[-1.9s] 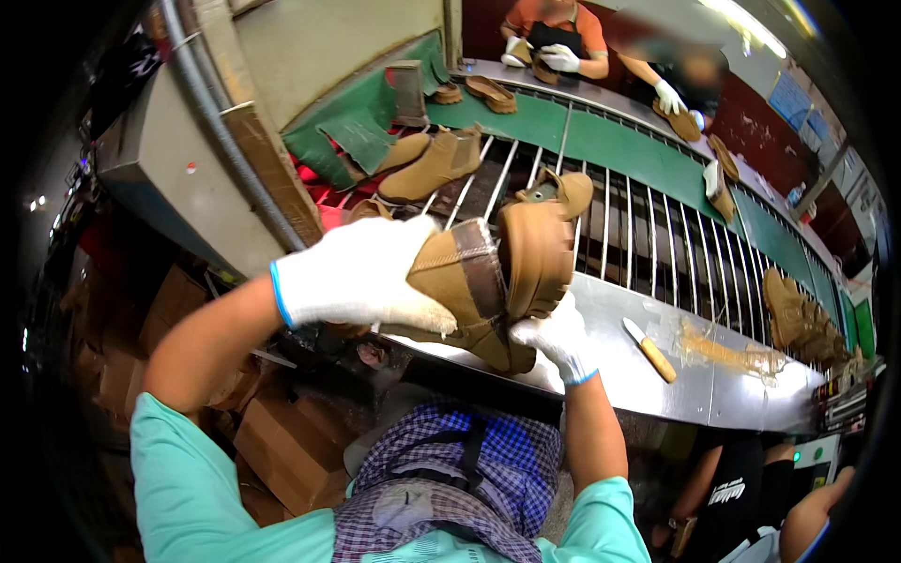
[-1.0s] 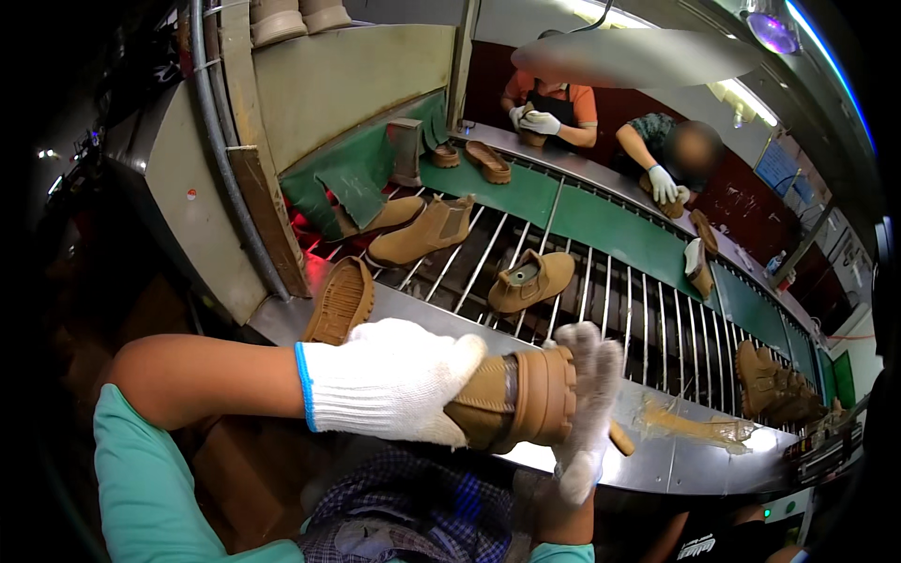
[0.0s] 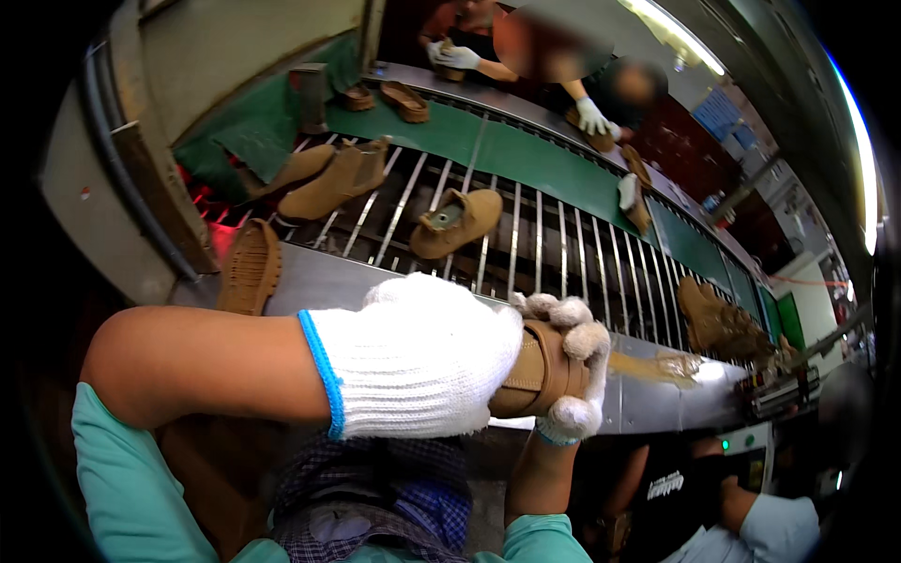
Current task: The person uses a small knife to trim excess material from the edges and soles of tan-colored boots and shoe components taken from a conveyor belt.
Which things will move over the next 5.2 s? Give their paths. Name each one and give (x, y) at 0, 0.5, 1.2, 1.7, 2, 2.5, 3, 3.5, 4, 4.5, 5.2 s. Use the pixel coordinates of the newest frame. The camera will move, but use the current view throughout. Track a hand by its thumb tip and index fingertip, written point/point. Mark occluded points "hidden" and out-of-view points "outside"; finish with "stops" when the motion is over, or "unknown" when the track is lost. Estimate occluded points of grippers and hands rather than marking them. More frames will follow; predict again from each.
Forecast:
tan suede boot upper: (517, 373) (534, 363) (480, 451) (442, 474) (423, 481) (384, 472) (382, 481) (398, 477) (403, 476) (392, 475) (384, 478)
tan rubber lug sole: (558, 369) (568, 355) (515, 414) (482, 455) (464, 471) (432, 477) (435, 480) (442, 479) (446, 479) (435, 483) (428, 489)
left hand: (477, 414)/(471, 332) (497, 399)/(484, 326) (464, 501)/(501, 473) (433, 535)/(461, 524) (406, 553)/(429, 544) (343, 539)/(367, 541) (394, 489)/(399, 480) (409, 490)/(395, 461) (412, 499)/(381, 458) (400, 492)/(380, 449) (384, 454)/(383, 451)
right hand: (554, 417)/(571, 348) (550, 393)/(580, 340) (560, 467)/(567, 422) (506, 527)/(525, 484) (461, 540)/(488, 504) (400, 525)/(427, 515) (402, 522)/(411, 500) (453, 468)/(466, 462) (437, 453)/(470, 465) (414, 485)/(437, 491) (405, 463)/(446, 434)

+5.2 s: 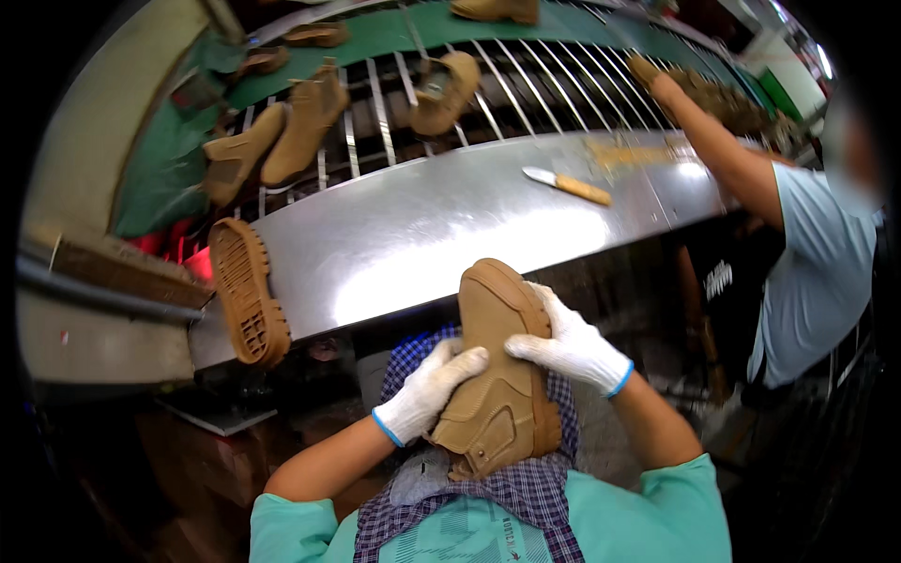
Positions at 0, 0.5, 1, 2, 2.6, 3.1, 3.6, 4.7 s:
tan suede boot upper: (493, 373) (446, 236) (396, 256) (405, 273) (396, 287) (401, 286) (391, 273) (462, 311)
tan rubber lug sole: (539, 359) (467, 169) (406, 211) (401, 217) (411, 209) (422, 204) (408, 194) (423, 311)
small wooden-handled knife: (570, 184) (586, 181) (600, 178) (436, 239) (456, 228) (459, 219) (438, 205) (517, 199)
left hand: (481, 347)/(475, 349) (458, 264)/(399, 168) (359, 277)/(318, 209) (376, 297)/(359, 235) (436, 234)/(410, 172) (439, 229)/(415, 172) (442, 231)/(398, 173) (371, 264)/(394, 249)
right hand: (507, 341)/(526, 295) (534, 208)/(531, 159) (605, 196)/(604, 185) (446, 262)/(463, 246) (456, 247)/(460, 235) (461, 233)/(476, 224) (444, 222)/(458, 212) (482, 287)/(451, 292)

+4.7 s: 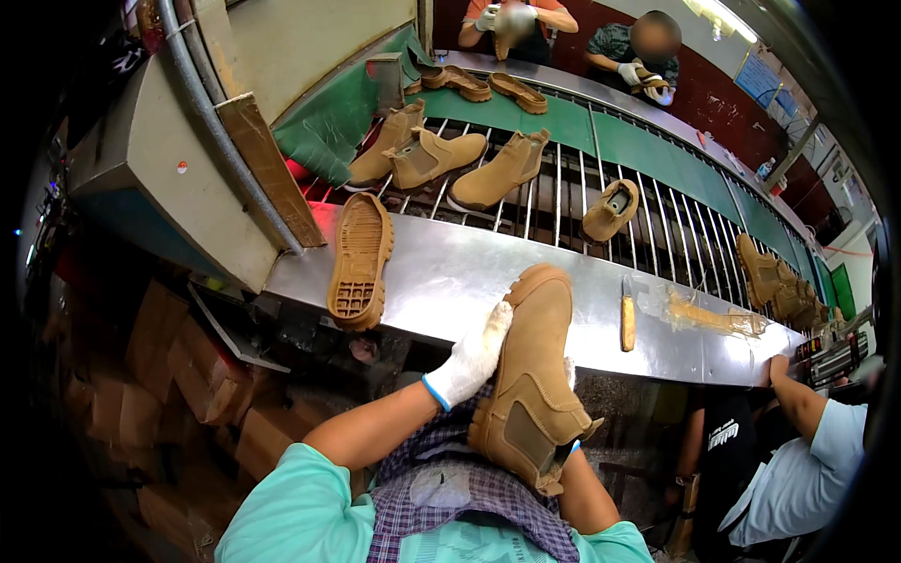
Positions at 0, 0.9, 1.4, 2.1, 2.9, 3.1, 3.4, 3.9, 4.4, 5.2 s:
tan suede boot upper: (535, 377) (523, 330) (530, 299) (501, 371) (693, 210) (693, 210) hidden hidden hidden hidden
tan rubber lug sole: (496, 363) (498, 338) (512, 362) (508, 301) (697, 229) stops
tan suede boot upper: (611, 210) (611, 210) (611, 210) (611, 210) (611, 210) (622, 209) (643, 210) (517, 350) (511, 374) (531, 372)
tan rubber lug sole: (359, 260) (359, 260) (359, 260) (359, 260) (359, 260) (359, 260) (359, 260) (359, 260) (359, 260) (413, 298)
left hand: (504, 306)/(517, 304) (488, 308)/(524, 316) (494, 289)/(530, 302) (459, 404)/(489, 389) (460, 307)/(449, 285) (467, 309)/(458, 288) (467, 305)/(458, 286) (506, 310)/(519, 303) (406, 218)/(392, 189) (427, 236)/(434, 210)
right hand: (560, 366)/(530, 359) (557, 340)/(548, 339) (572, 359)/(559, 347) (509, 407)/(504, 390) (610, 230)/(639, 232) (608, 215)/(639, 223) (672, 239)/(657, 233) (580, 400)/(560, 364) (510, 411)/(515, 379) (551, 406)/(530, 374)

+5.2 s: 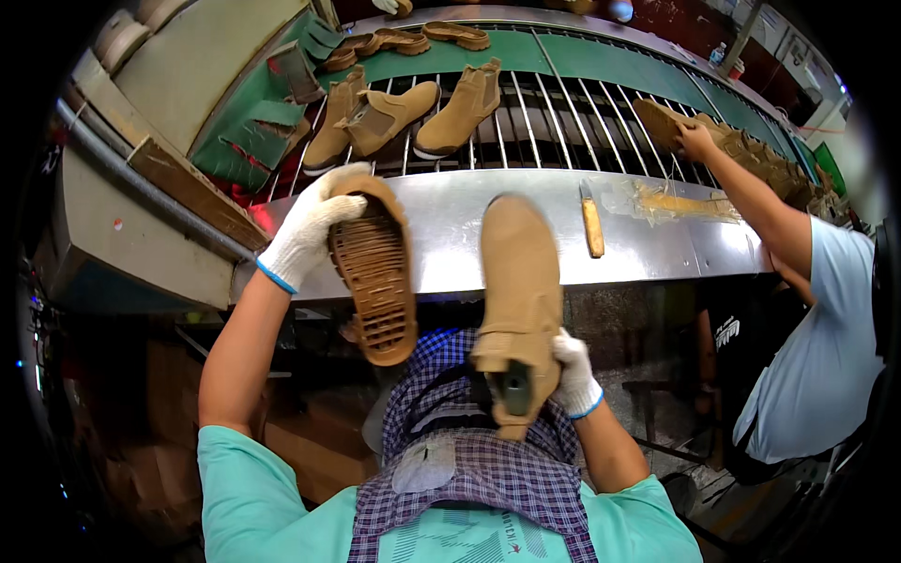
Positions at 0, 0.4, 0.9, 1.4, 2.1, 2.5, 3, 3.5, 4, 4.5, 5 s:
tan suede boot upper: (517, 310) (591, 380) (569, 385) (536, 409) (527, 404) (532, 410) (531, 412) (530, 415) (532, 406) (531, 416) (529, 418)
tan rubber lug sole: (373, 267) (493, 324) (512, 324) (498, 338) (497, 332) (500, 335) (496, 327) (496, 331) (495, 327) (494, 339) (500, 342)
left hand: (363, 199)/(368, 170) (494, 338)/(519, 276) (540, 276)/(558, 277) (509, 281)/(537, 287) (520, 286)/(541, 292) (516, 287)/(534, 309) (510, 270)/(539, 279) (529, 288)/(552, 295) (520, 280)/(546, 289) (534, 297)/(555, 304) (542, 304)/(560, 309)
right hand: (549, 339)/(520, 309) (648, 370)/(570, 355) (606, 379)/(544, 376) (567, 395)/(530, 408) (554, 390)/(521, 406) (559, 401)/(516, 406) (558, 401)/(522, 411) (546, 407)/(523, 409) (558, 393)/(521, 407) (553, 401)/(523, 407) (549, 406)/(527, 407)

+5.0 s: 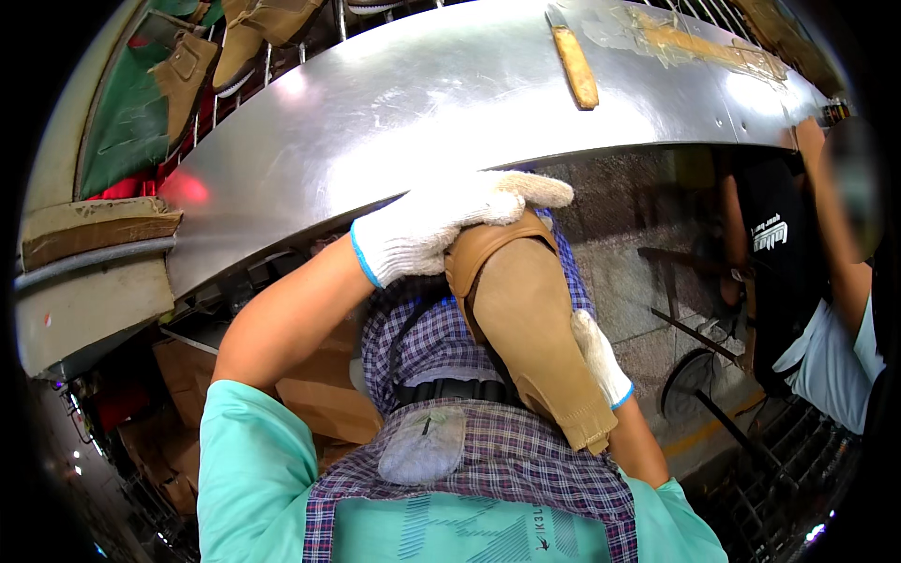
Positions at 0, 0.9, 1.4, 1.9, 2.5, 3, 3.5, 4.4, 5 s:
tan suede boot upper: (538, 338) (540, 318) (430, 269) (418, 270) (401, 259) (401, 274) (420, 277) (290, 285) (204, 139)
tan rubber lug sole: (476, 256) (481, 232) (394, 152) (407, 146) (389, 135) (402, 143) (383, 167) (265, 125) (387, 0)
small wooden-handled knife: (572, 59) (572, 59) (572, 59) (558, 197) (414, 150) (525, 234) (350, 85) outside outside
left hand: (527, 200)/(560, 194) (482, 196)/(536, 175) (377, 119)/(416, 126) (384, 110)/(425, 126) (378, 98)/(427, 123) (377, 107)/(424, 130) (360, 107)/(402, 102) (243, 299)/(308, 243) (192, 197)/(201, 114)
right hand: (564, 312)/(537, 314) (566, 292)/(555, 312) (520, 219)/(523, 223) (571, 212)/(561, 208) (417, 156)/(419, 199) (500, 270)/(525, 241) (343, 159)/(383, 80) unknown

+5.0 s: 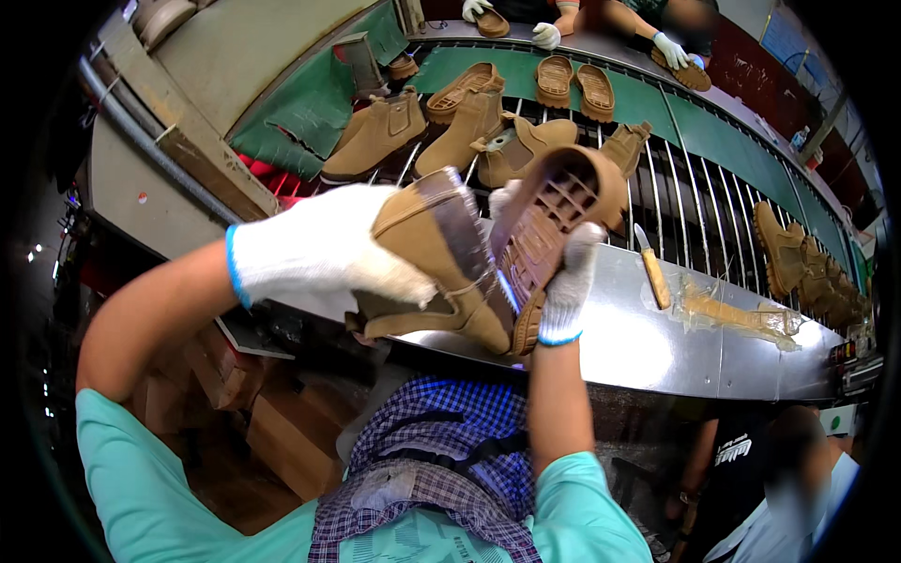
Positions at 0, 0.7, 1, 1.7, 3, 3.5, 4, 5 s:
tan suede boot upper: (436, 267) (510, 308) (525, 316) (626, 331) (488, 454) (444, 346) (445, 326) (431, 318)
tan rubber lug sole: (552, 232) (593, 286) (629, 304) (667, 324) (542, 459) (496, 344) (489, 319) (482, 314)
left hand: (426, 303)/(430, 237) (485, 368)/(481, 255) (491, 378)/(485, 268) (563, 369)/(547, 307) (455, 517)/(472, 510) (426, 452)/(445, 446) (439, 423)/(460, 412) (433, 399)/(454, 385)
right hand: (578, 231)/(559, 196) (634, 333)/(601, 180) (691, 335)/(663, 233) (665, 359)/(663, 267) (539, 531)/(558, 481) (536, 408)/(524, 368) (486, 392)/(507, 345) (498, 340)/(501, 332)

